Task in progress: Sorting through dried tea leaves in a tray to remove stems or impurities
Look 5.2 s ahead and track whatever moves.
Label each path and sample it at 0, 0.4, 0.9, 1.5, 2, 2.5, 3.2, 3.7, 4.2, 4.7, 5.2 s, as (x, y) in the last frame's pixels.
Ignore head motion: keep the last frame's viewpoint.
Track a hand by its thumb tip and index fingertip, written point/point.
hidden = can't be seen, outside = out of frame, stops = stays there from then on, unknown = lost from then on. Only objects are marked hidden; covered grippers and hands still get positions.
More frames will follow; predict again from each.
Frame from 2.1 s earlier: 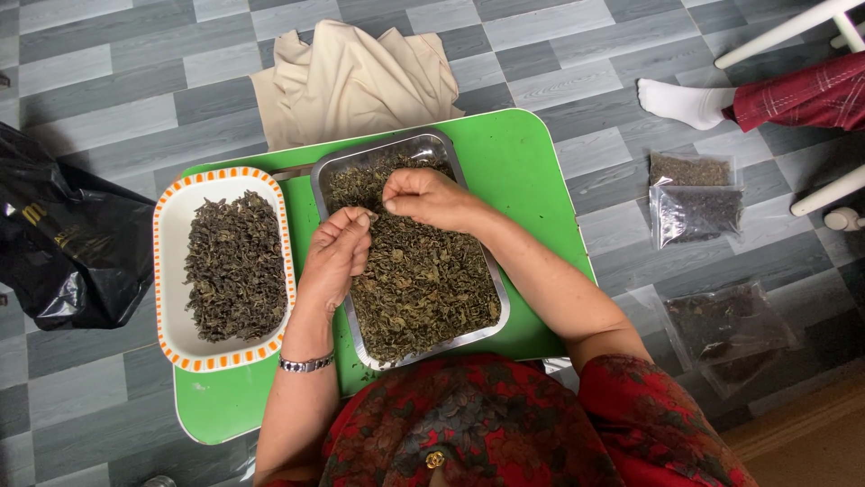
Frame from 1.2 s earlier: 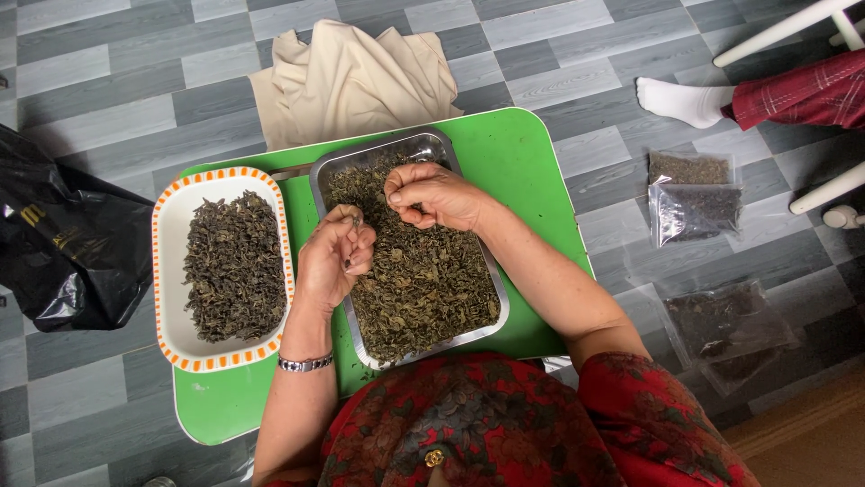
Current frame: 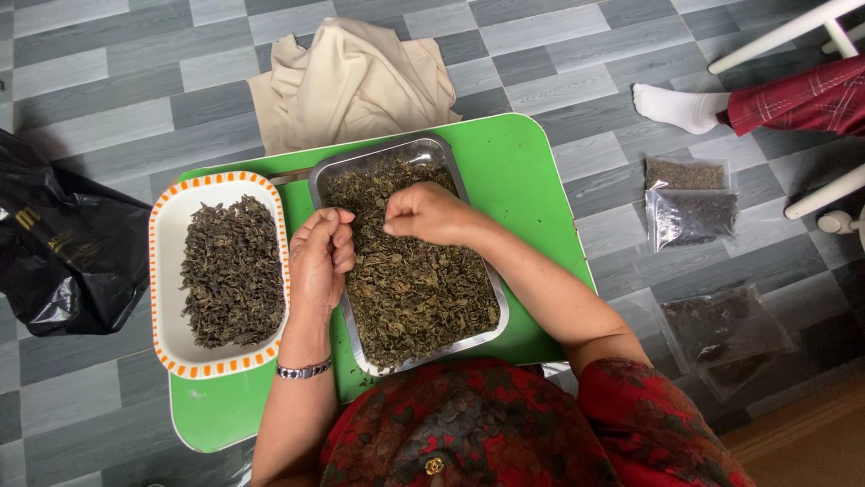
left hand: (334, 213)/(349, 216) (383, 232)/(383, 231) (397, 244)/(394, 238) (392, 244)/(391, 243) (351, 206)/(364, 220) (347, 208)/(357, 215) (379, 229)/(377, 224) (375, 234)/(370, 227) (373, 228)/(372, 228) (388, 240)/(391, 236) (390, 242)/(394, 240)
right hand: (390, 224)/(388, 228) (413, 189)/(404, 184) (447, 194)/(455, 211) (414, 198)/(411, 209) (404, 211)/(393, 216) (375, 255)/(355, 244) (405, 213)/(395, 215) (394, 237)/(381, 225) (392, 207)/(388, 220) (421, 179)/(406, 178) (409, 184)/(412, 194)

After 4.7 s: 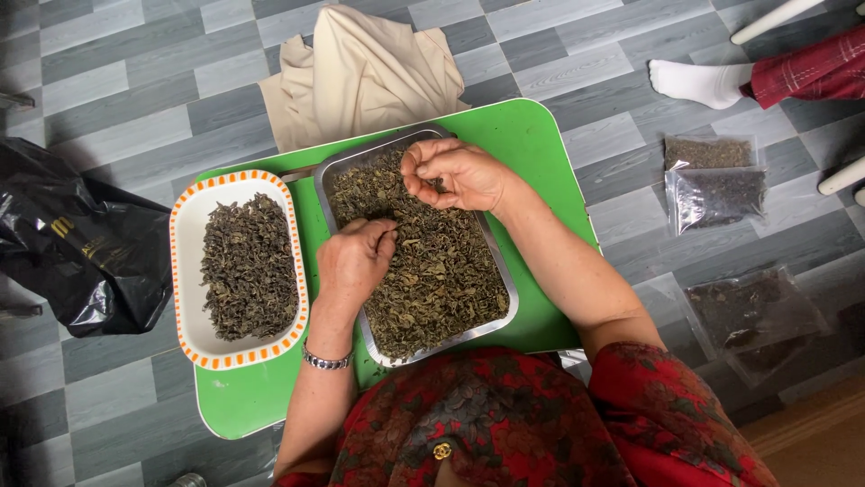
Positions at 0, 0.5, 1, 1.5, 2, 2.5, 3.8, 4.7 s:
left hand: (392, 233)/(395, 229) (394, 235)/(398, 233) (375, 215)/(385, 210) (355, 207)/(365, 208) (368, 210)/(371, 208) (361, 207)/(372, 209) (364, 210)/(375, 206) (400, 226)/(402, 222)
right hand: (420, 172)/(405, 172) (410, 178)/(413, 187) (414, 211)/(404, 211) (406, 186)/(399, 193) (408, 166)/(414, 187) (399, 177)/(407, 200) (424, 211)/(416, 212) (421, 222)/(425, 227)

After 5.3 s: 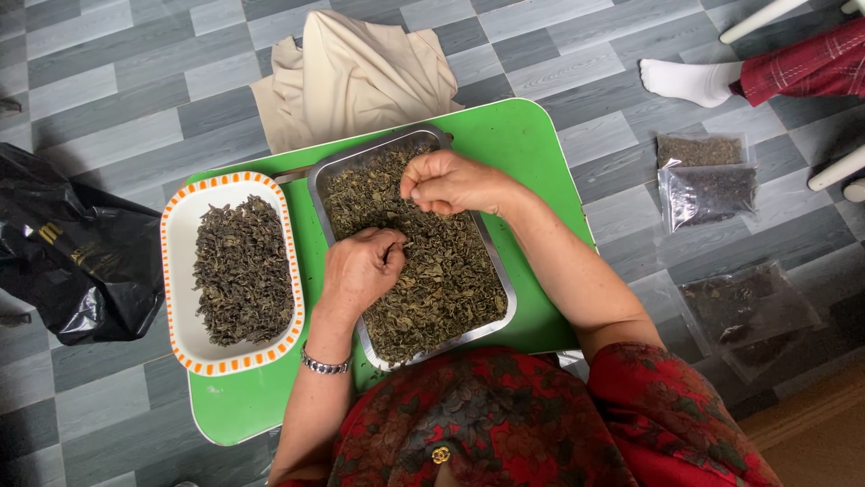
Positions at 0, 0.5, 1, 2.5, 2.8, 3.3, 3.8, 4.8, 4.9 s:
green folding table: (389, 265) (389, 265) (389, 265) (389, 265) (389, 265) (388, 246) stops
left hand: (400, 245)/(404, 243) (393, 238)/(397, 227) (395, 241)/(397, 235) (414, 217)/(419, 218) (412, 203)/(419, 205) (423, 207)/(421, 199) (420, 214)/(423, 212) (378, 187)/(395, 182) (373, 189)/(380, 178)
right hand: (414, 192)/(407, 197) (412, 236)/(412, 232) (399, 204)/(397, 212) (455, 108)/(445, 99) (484, 84)/(473, 74) (446, 100)/(436, 105) (459, 109)/(445, 113) (452, 106)/(443, 106) (437, 103)/(430, 105)

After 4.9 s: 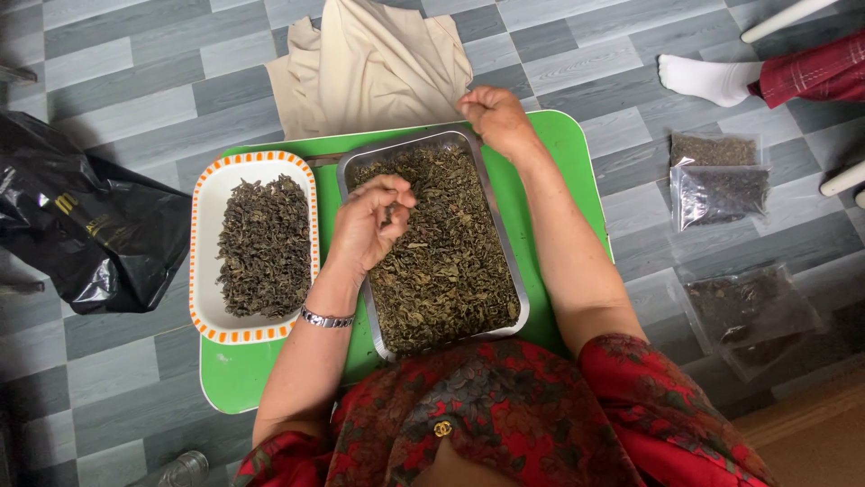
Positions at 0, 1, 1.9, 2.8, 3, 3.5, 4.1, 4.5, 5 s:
left hand: (397, 198)/(405, 188) (403, 194)/(408, 187) (389, 208)/(392, 189) (376, 206)/(374, 194) (376, 205)/(373, 195) (376, 207)/(378, 193) (401, 206)/(414, 199) (387, 198)/(389, 186) (392, 204)/(393, 196)
right hand: (464, 109)/(456, 111) (438, 187)/(428, 181) (440, 173)/(433, 166) (430, 176)/(420, 171) (427, 178)/(415, 175) (420, 166)/(416, 168) (426, 171)/(429, 172) (425, 151)/(428, 159) (423, 179)/(418, 176)

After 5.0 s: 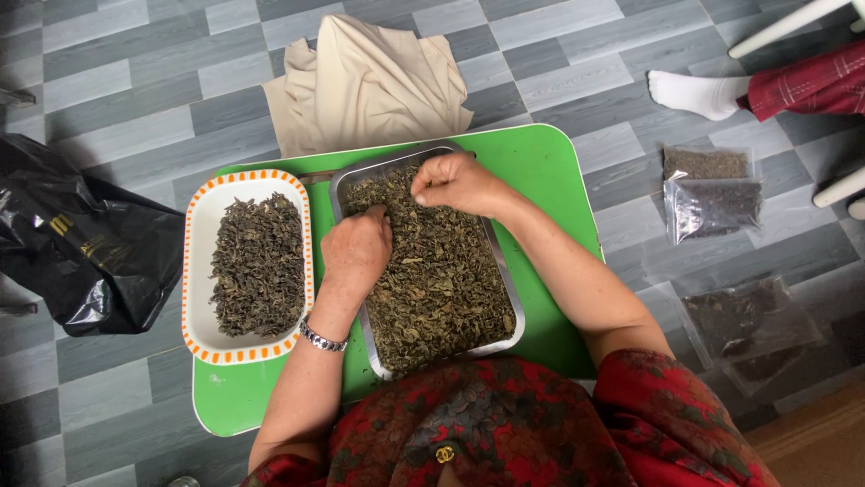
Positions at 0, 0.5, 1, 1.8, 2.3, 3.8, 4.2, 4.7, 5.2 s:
left hand: (386, 221)/(387, 213) (387, 222)/(388, 213) (394, 205)/(400, 196) (382, 193)/(390, 193) (363, 200)/(369, 196) (383, 214)/(380, 206) (387, 228)/(396, 219) (377, 222)/(392, 217) (379, 223)/(392, 215)
right hand: (417, 196)/(412, 193) (423, 212)/(414, 211) (422, 196)/(415, 197) (429, 194)/(421, 187) (406, 225)/(400, 228) (434, 159)/(421, 186) (423, 208)/(413, 205) (446, 199)/(436, 200) (428, 244)/(417, 241)

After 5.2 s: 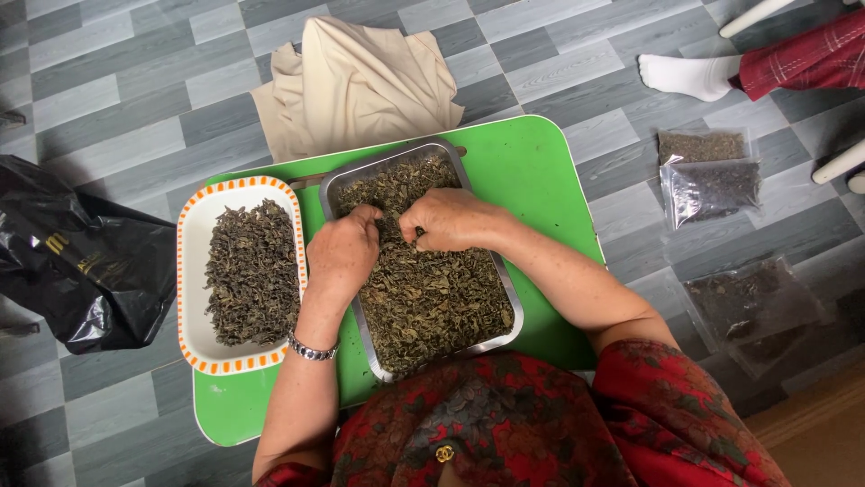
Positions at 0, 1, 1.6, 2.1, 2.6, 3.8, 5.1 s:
left hand: (367, 225)/(379, 217) (369, 227)/(380, 218) (369, 226)/(379, 218) (358, 218)/(353, 203) (375, 209)/(377, 204) (349, 238)/(347, 224) (348, 239)/(350, 227)
right hand: (416, 244)/(405, 242) (432, 227)/(422, 224) (416, 205)/(410, 208) (425, 164)/(428, 179) (414, 194)/(408, 182) (395, 224)/(385, 230) (379, 221)/(370, 221)

